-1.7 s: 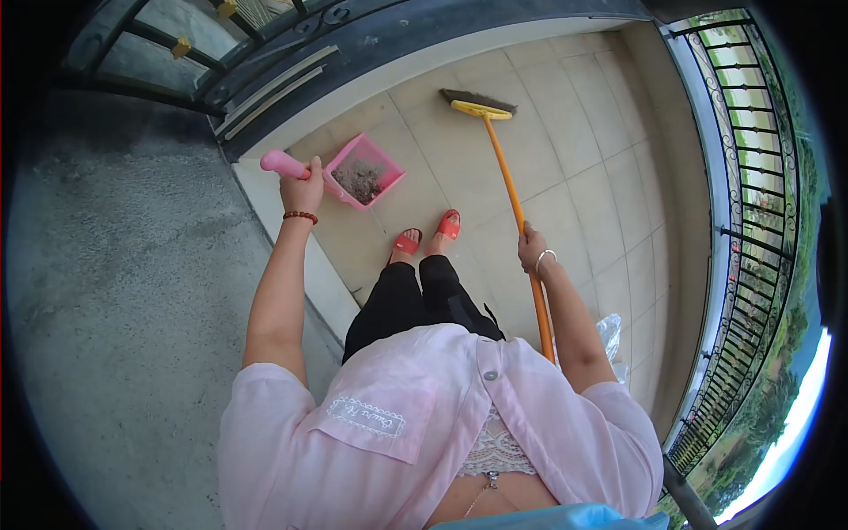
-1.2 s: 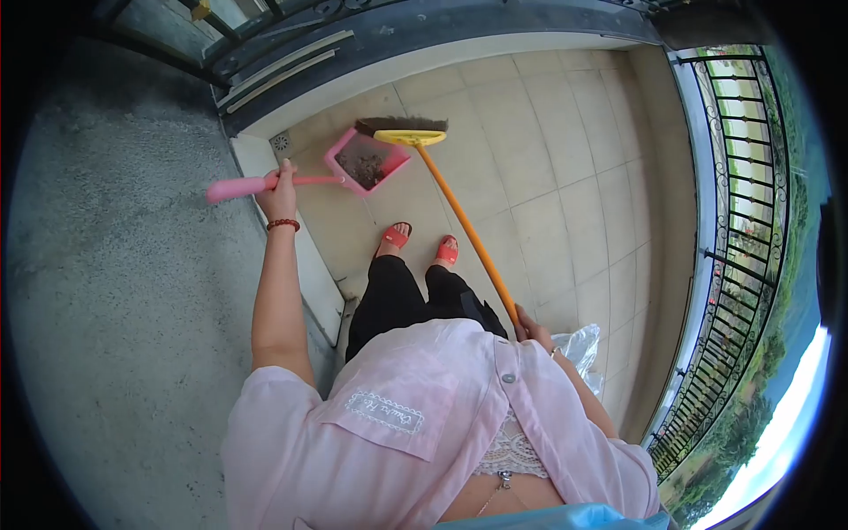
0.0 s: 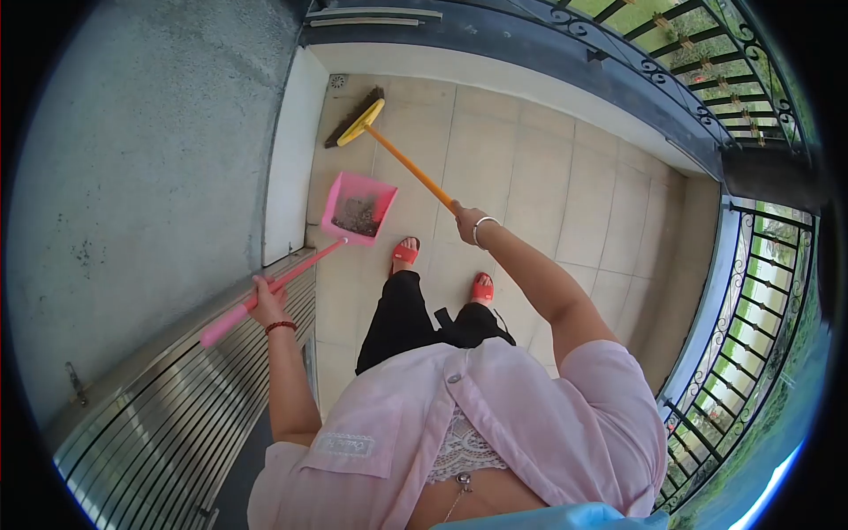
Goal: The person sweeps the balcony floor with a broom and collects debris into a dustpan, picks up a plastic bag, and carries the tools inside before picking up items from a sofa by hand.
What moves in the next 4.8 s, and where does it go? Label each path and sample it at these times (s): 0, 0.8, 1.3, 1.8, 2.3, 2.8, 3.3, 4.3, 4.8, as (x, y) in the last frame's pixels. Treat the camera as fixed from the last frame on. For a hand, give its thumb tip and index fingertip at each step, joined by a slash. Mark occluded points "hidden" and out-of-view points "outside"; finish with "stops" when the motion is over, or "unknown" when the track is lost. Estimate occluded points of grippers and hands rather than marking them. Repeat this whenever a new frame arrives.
broom with orange handle: (421, 176) (624, 397) (620, 361) (548, 460) (547, 463) (535, 399) (553, 392) (512, 450) (537, 304)
pink long-handled dustpan: (352, 219) (472, 299) (520, 343) (540, 402) (561, 421) (591, 370) (590, 355) (567, 354) (617, 261)
left hand: (258, 275)/(269, 279) (371, 323)/(377, 325) (443, 346)/(437, 347) (517, 405)/(507, 409) (578, 399)/(568, 401) (625, 345)/(615, 344) (625, 324)/(615, 324) (626, 313)/(619, 310) (650, 239)/(646, 232)
right hand: (465, 226)/(461, 210) (625, 435)/(623, 430) (605, 394)/(607, 385) (526, 495)/(532, 486) (536, 468)/(535, 465) (498, 425)/(502, 419) (526, 413)/(534, 406) (503, 451)/(502, 447) (489, 307)/(491, 309)

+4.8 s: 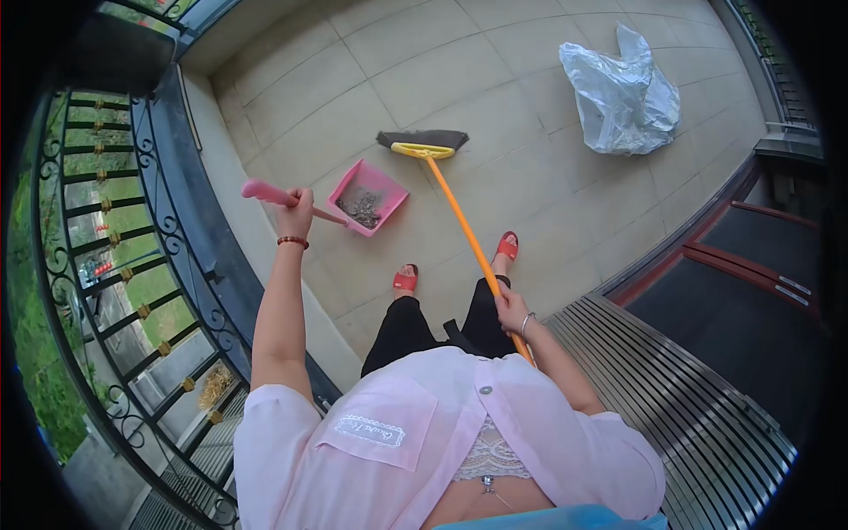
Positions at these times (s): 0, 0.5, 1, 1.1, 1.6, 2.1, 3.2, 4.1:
broom with orange handle: (466, 228) (461, 254) (378, 292) (378, 302) (508, 299) (372, 305) (408, 282) (418, 369)
pink long-handled dustpan: (362, 201) (327, 235) (306, 258) (309, 260) (322, 252) (306, 257) (335, 327) (360, 381)
left hand: (305, 191)/(304, 201) (266, 223)/(267, 236) (255, 238)/(254, 250) (256, 236)/(254, 248) (263, 236)/(263, 246) (244, 246)/(246, 257) (287, 373)/(295, 378) (327, 423)/(335, 426)
right hand: (500, 296)/(500, 279) (482, 328)/(487, 308) (428, 356)/(425, 337) (433, 374)/(430, 354) (505, 335)/(511, 321) (429, 380)/(427, 358) (445, 308)/(437, 289) (481, 376)/(466, 364)

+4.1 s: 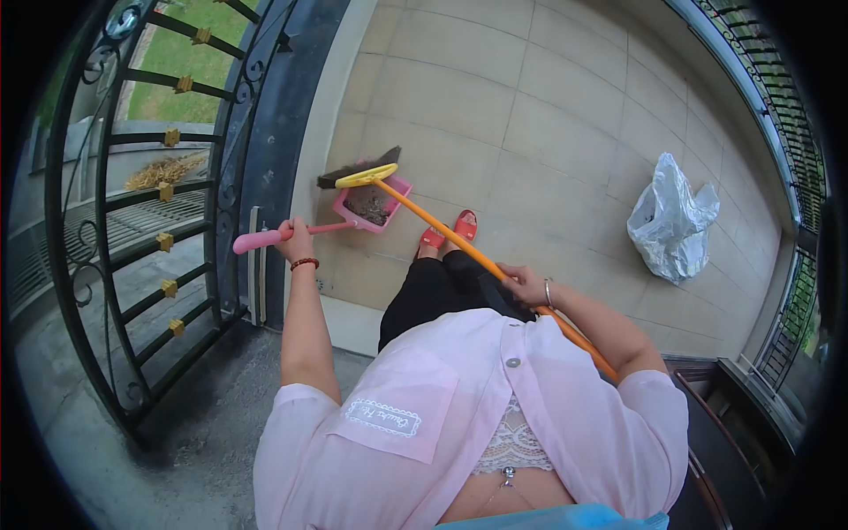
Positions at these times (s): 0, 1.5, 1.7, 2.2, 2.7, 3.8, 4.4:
broom with orange handle: (448, 232) (489, 234) (512, 262) (676, 168) (733, 136) (784, 130) (789, 110)
pink long-handled dustpan: (364, 208) (402, 256) (409, 256) (505, 137) (639, 24) hidden hidden
left hand: (297, 219)/(302, 229) (353, 312)/(362, 318) (354, 324)/(362, 328) (458, 213)/(466, 222) outside/(623, 9) unknown
right hand: (505, 279)/(496, 260) (550, 249)/(535, 236) (597, 275)/(579, 262) (696, 219)/(693, 202) (744, 190)/(744, 188) (790, 145)/(789, 148) (791, 113)/(790, 114)

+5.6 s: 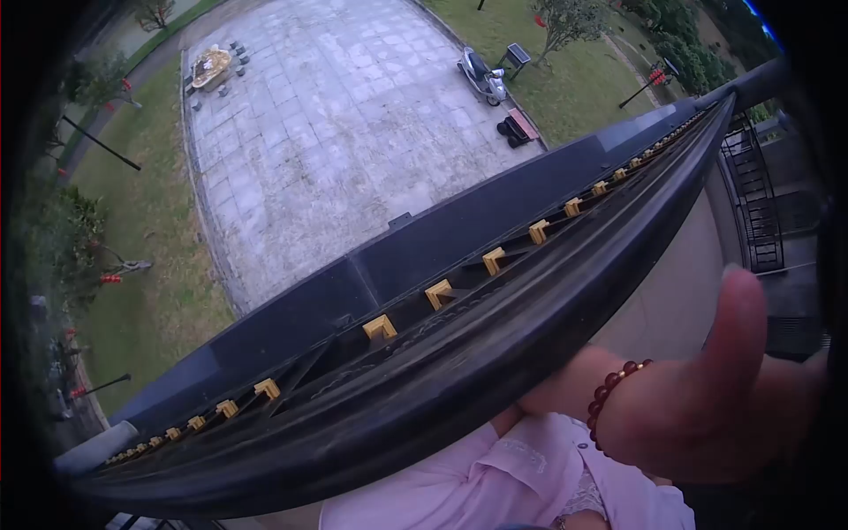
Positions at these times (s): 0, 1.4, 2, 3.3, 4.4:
broom with orange handle: hidden (613, 387) (642, 434) outside outside
right hand: (621, 380)/(624, 373) (637, 418)/(635, 411) (645, 446)/(643, 444) outside outside

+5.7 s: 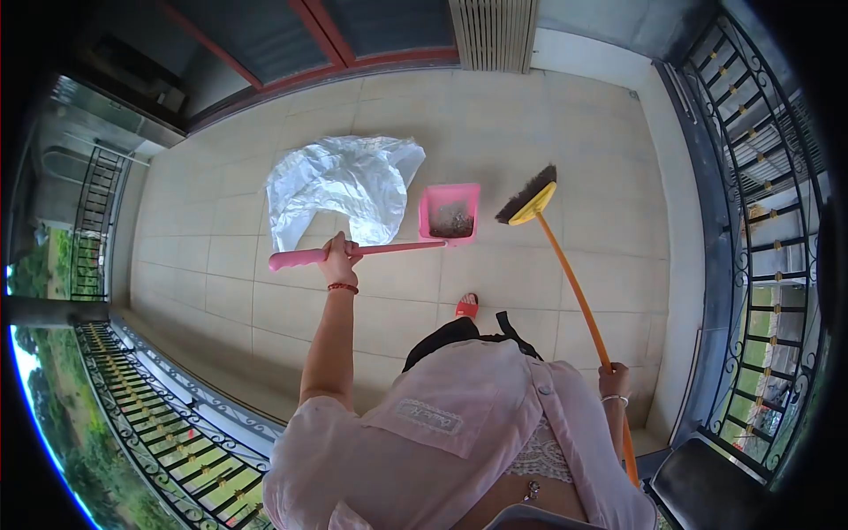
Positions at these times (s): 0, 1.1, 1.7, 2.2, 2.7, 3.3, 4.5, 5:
broom with orange handle: (578, 291) (515, 176) (469, 180) (404, 139) (372, 103) (342, 96) (326, 127) (347, 111)
pink long-handled dustpan: (445, 220) (433, 228) (400, 234) (342, 176) (304, 135) (295, 120) (285, 162) (291, 166)
large white plastic bag: (344, 185) (344, 185) (344, 185) (298, 171) (276, 152) (262, 146) (249, 183) (336, 182)
left hand: (340, 233)/(344, 245) (372, 296)/(382, 303) (361, 303)/(373, 309) (295, 271)/(308, 277) (273, 236)/(278, 237) (333, 239)/(339, 242) (344, 277)/(348, 275) (345, 290)/(349, 292)
right hand: (603, 368)/(607, 368) (602, 228)/(604, 226) (556, 206)/(557, 203) (475, 156)/(479, 155) (441, 113)/(445, 114) (396, 92)/(398, 90) (383, 124)/(383, 120) (418, 138)/(421, 144)

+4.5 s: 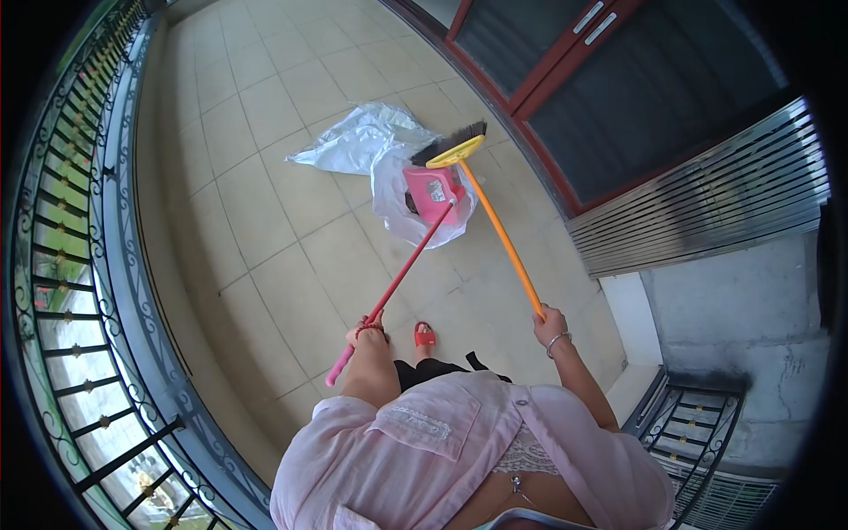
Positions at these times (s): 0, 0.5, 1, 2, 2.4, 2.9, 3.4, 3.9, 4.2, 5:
broom with orange handle: (504, 238) (543, 288) (553, 345) (588, 414) (600, 370) (615, 211) (588, 127) (535, 94) (519, 70) outside
pink long-handled dustpan: (435, 196) (435, 204) (457, 248) (545, 418) (604, 367) (625, 238) (601, 176) (545, 127) (528, 101) outside
large white plastic bag: (387, 162) (403, 182) (403, 182) (403, 182) (403, 182) (403, 182) (403, 182) (403, 182) (403, 179) (297, 68)
left hand: (353, 335)/(355, 331) (341, 342)/(340, 341) (359, 381)/(357, 379) (484, 418)/(482, 428) (597, 370)/(591, 375) (665, 268)/(664, 260) (580, 168)/(571, 165) (457, 214)/(462, 226) (441, 199)/(443, 205) outside
right hand: (537, 315)/(540, 311) (552, 399)/(547, 403) (554, 433)/(555, 438) (575, 476)/(574, 472) (587, 435)/(589, 422) (620, 276)/(621, 273) (620, 167)/(619, 171) (581, 109)/(580, 113) (562, 81)/(562, 85) outside

